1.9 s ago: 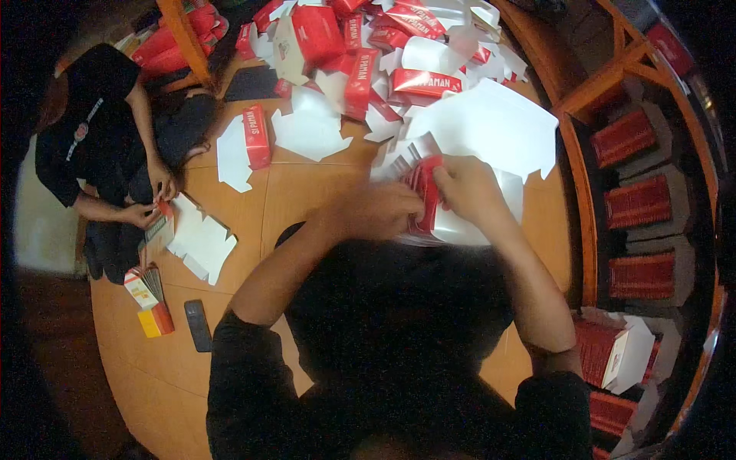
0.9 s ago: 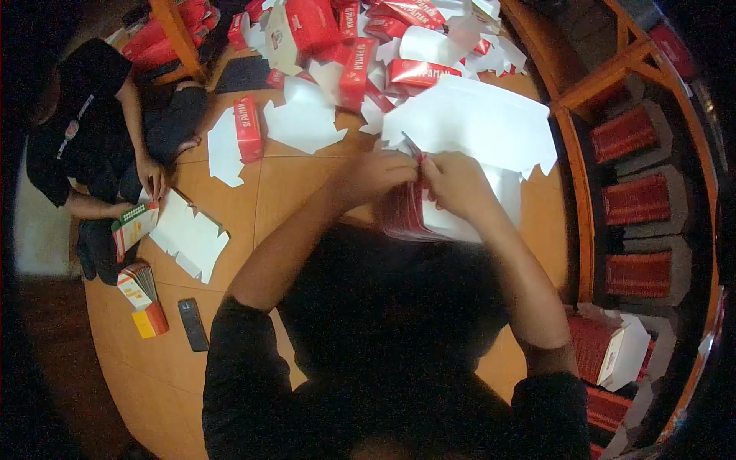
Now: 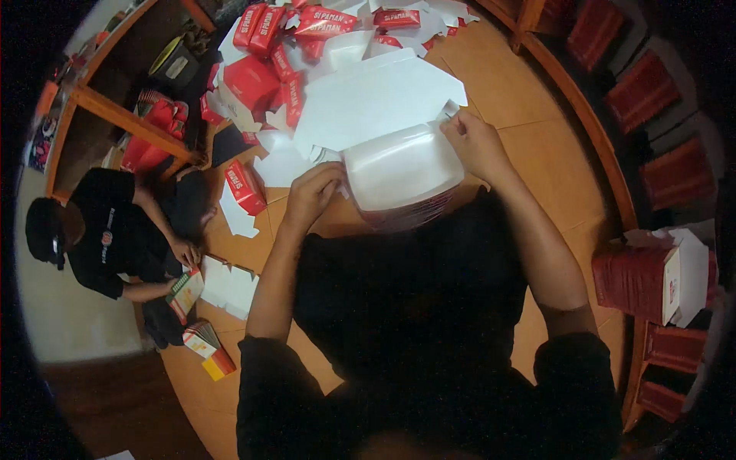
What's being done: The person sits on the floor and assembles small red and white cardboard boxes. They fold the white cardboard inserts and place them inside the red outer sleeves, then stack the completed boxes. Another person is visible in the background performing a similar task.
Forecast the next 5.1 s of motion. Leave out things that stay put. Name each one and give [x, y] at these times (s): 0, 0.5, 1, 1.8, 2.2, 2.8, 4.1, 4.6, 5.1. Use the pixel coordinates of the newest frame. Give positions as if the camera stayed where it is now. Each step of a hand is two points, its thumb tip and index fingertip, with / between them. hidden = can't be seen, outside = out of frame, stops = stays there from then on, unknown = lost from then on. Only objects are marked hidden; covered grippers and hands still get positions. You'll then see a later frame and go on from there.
stack of nested red and white boxes: [399, 167] [394, 159] [400, 159] [391, 161] [364, 165] [366, 169] [389, 155] [377, 127] [372, 126]
red and white folded box: [348, 48] [348, 48] [348, 48] [348, 48] [348, 48] [348, 48] [348, 48] [348, 48] outside
left hand: [336, 180]/[340, 174] [330, 181]/[333, 176] [335, 183]/[341, 175] [349, 176]/[352, 170] [346, 175]/[349, 172] [347, 177]/[349, 174] [357, 184]/[336, 166] [367, 186]/[358, 181] [372, 195]/[361, 189]
right hand: [446, 126]/[454, 132] [445, 139]/[446, 131] [461, 142]/[456, 132] [465, 138]/[468, 125] [387, 135]/[405, 136] [360, 170]/[377, 171] [443, 148]/[445, 146] [428, 3]/[432, 5] outside

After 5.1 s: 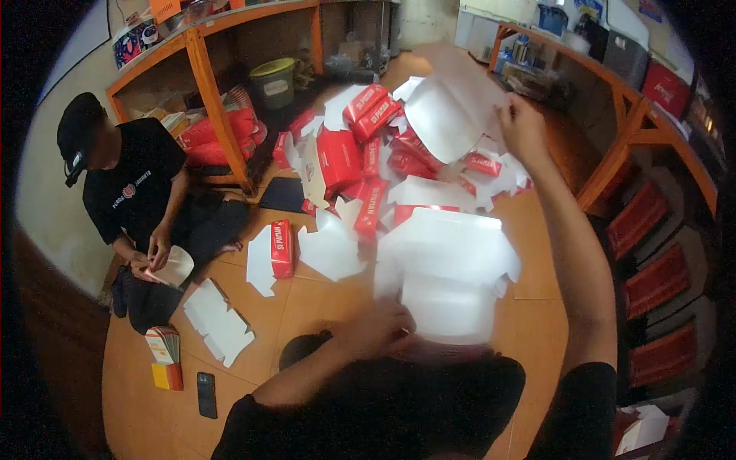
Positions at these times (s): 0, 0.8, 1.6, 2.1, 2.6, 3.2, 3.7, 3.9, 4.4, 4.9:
stack of nested red and white boxes: [446, 287] [433, 324] [433, 324] [433, 324] [433, 324] [439, 295] [421, 299] [403, 311] [401, 347] [404, 350]
red and white folded box: [451, 109] [419, 411] [397, 440] [394, 441] [430, 410] [482, 211] [475, 240] [459, 264] [449, 284] [447, 287]
left hand: [412, 339]/[405, 329] [379, 388]/[386, 385] [352, 430]/[360, 424] [339, 437]/[343, 425] [357, 399]/[363, 380] [425, 268]/[424, 256] [403, 313]/[400, 301] [389, 346]/[393, 330] [386, 347]/[389, 336] [390, 345]/[388, 338]
right hand: [498, 106]/[504, 105] [494, 403]/[504, 387] [446, 434]/[433, 428] [445, 439]/[445, 426] [471, 414]/[474, 396] [494, 236]/[496, 233] [493, 252]/[496, 235] [489, 278]/[499, 264] [487, 298]/[497, 287] [491, 290]/[506, 281]

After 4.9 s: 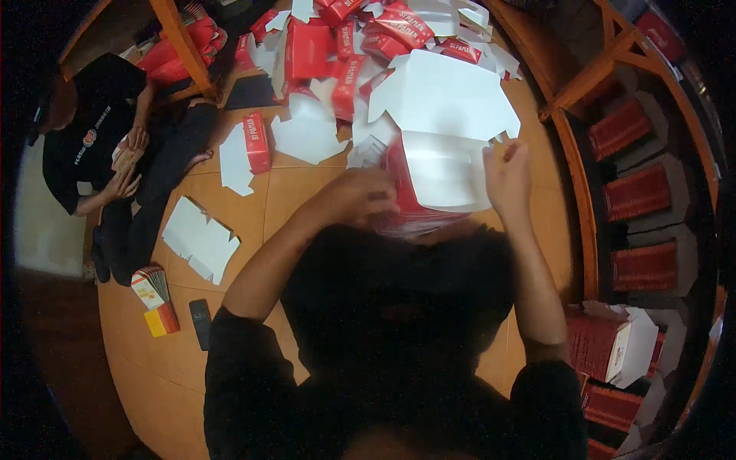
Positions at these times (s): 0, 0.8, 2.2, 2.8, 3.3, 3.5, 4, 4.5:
stack of nested red and white boxes: [408, 213] [412, 192] [433, 172] [426, 170] [433, 166] [437, 169] [436, 159] [437, 221]
red and white folded box: [443, 149] [444, 150] [436, 136] [427, 147] hidden hidden hidden hidden
red and white folded box: [346, 85] [346, 85] [346, 85] [346, 85] [346, 85] [347, 79] [295, 33] [475, 127]
left hand: [393, 209]/[390, 201] [385, 214]/[387, 205] [390, 167]/[388, 157] [396, 177]/[383, 150] [354, 81]/[337, 69] [348, 94]/[330, 74] [277, 97]/[248, 85] [419, 180]/[380, 141]
right hand: [490, 151]/[504, 144] [407, 216]/[415, 212] [488, 144]/[493, 139] [465, 166]/[470, 157] [470, 197]/[483, 164] [471, 211]/[486, 175] [479, 195]/[490, 175] [474, 175]/[475, 165]

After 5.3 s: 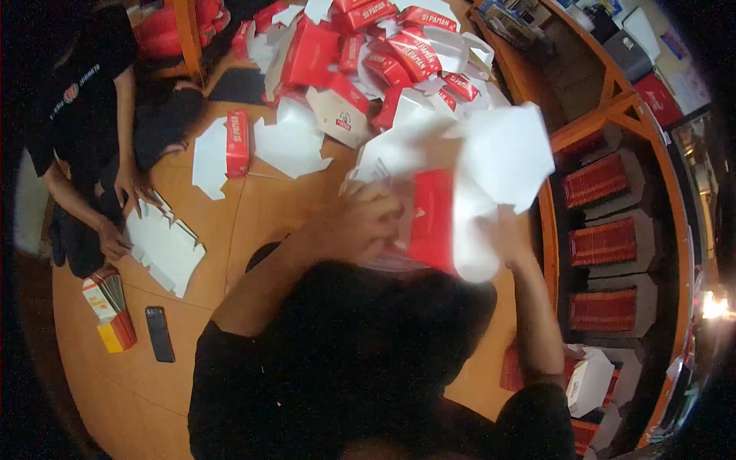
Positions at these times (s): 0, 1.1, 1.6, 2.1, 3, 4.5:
stack of nested red and white boxes: [397, 207] [389, 230] [382, 224] [387, 221] [413, 215] [411, 194]
red and white folded box: [466, 207] [440, 185] [434, 189] [439, 191] [443, 191] hidden
left hand: [378, 241]/[385, 235] [381, 239]/[382, 228] [379, 226]/[374, 225] [380, 233]/[375, 231] [375, 206]/[386, 200] [380, 227]/[385, 218]
right hand: [478, 220]/[483, 206] [475, 195]/[489, 198] [406, 235]/[417, 235] [393, 237]/[403, 236] [397, 189]/[404, 196] [452, 200]/[462, 189]

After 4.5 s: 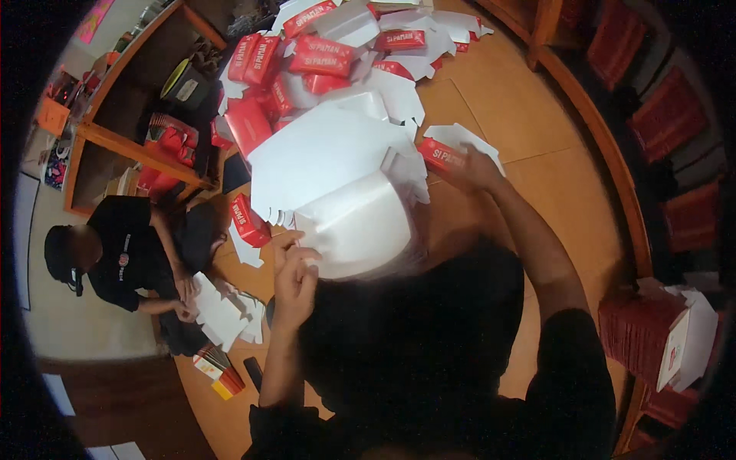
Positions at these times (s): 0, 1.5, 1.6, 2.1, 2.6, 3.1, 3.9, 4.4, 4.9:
stack of nested red and white boxes: [351, 213] [333, 257] [335, 259] [343, 247] [370, 223] [353, 221] [358, 222] [327, 245] [317, 263]
red and white folded box: [454, 153] [328, 206] [327, 209] [349, 201] [360, 201] hidden hidden hidden hidden
red and white folded box: [368, 106] [368, 106] [368, 106] [368, 106] [368, 106] [368, 106] [345, 53] [266, 201] [306, 201]
left hand: [316, 267]/[317, 258] [333, 277]/[329, 268] [333, 277]/[330, 269] [331, 270]/[322, 267] [327, 250]/[313, 239] [324, 295]/[310, 278] [321, 294]/[314, 280] [324, 265]/[316, 246] [319, 268]/[317, 256]
right hand: [456, 164]/[464, 146] [353, 255]/[364, 244] [324, 247]/[342, 239] [401, 169]/[409, 167] [423, 196]/[429, 190] [449, 140]/[446, 142] [356, 58]/[352, 55] [382, 272]/[364, 263] [387, 232]/[395, 224]

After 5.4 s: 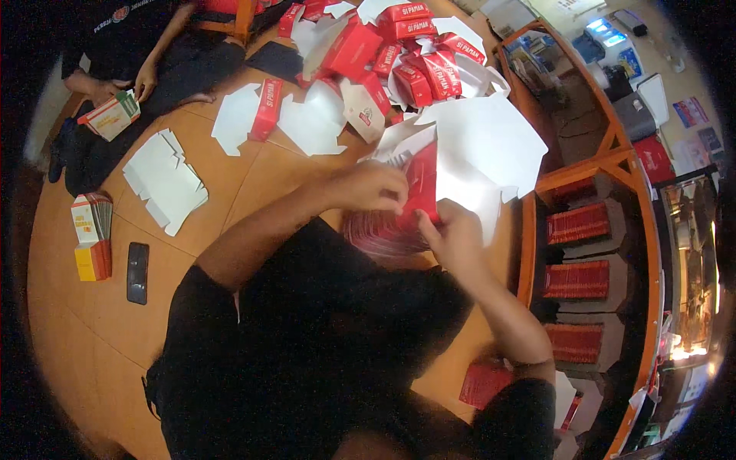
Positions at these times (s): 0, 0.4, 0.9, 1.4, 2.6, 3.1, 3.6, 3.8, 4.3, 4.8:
stack of nested red and white boxes: [397, 213] [406, 209] [426, 205] [438, 203] [398, 211] [427, 193] [436, 197] [440, 197] [449, 198] [415, 207]
red and white folded box: [460, 172] [462, 182] [460, 191] [444, 183] hidden hidden hidden hidden hidden hidden
red and white folded box: hidden hidden hidden hidden [429, 138] [499, 194] [484, 283] [480, 285] [555, 252] [491, 161]
red and white folded box: hidden hidden hidden hidden [413, 168] [474, 222] [489, 216] [489, 216] [489, 216] hidden
left hand: [398, 214]/[398, 206] [399, 223]/[398, 215] [394, 216]/[401, 208] [400, 239]/[406, 199] [371, 255]/[369, 209] [382, 231]/[385, 196] [382, 221]/[393, 195] [384, 218]/[402, 194] [405, 227]/[408, 210] [407, 221]/[407, 206]
right hand: [423, 217]/[427, 217] [420, 200]/[423, 212] [415, 181]/[416, 197] [481, 221]/[479, 217] [455, 146]/[458, 146] [522, 197]/[523, 192] [521, 278]/[530, 270] [448, 342]/[459, 321] [536, 274]/[544, 248] [441, 187]/[442, 159]

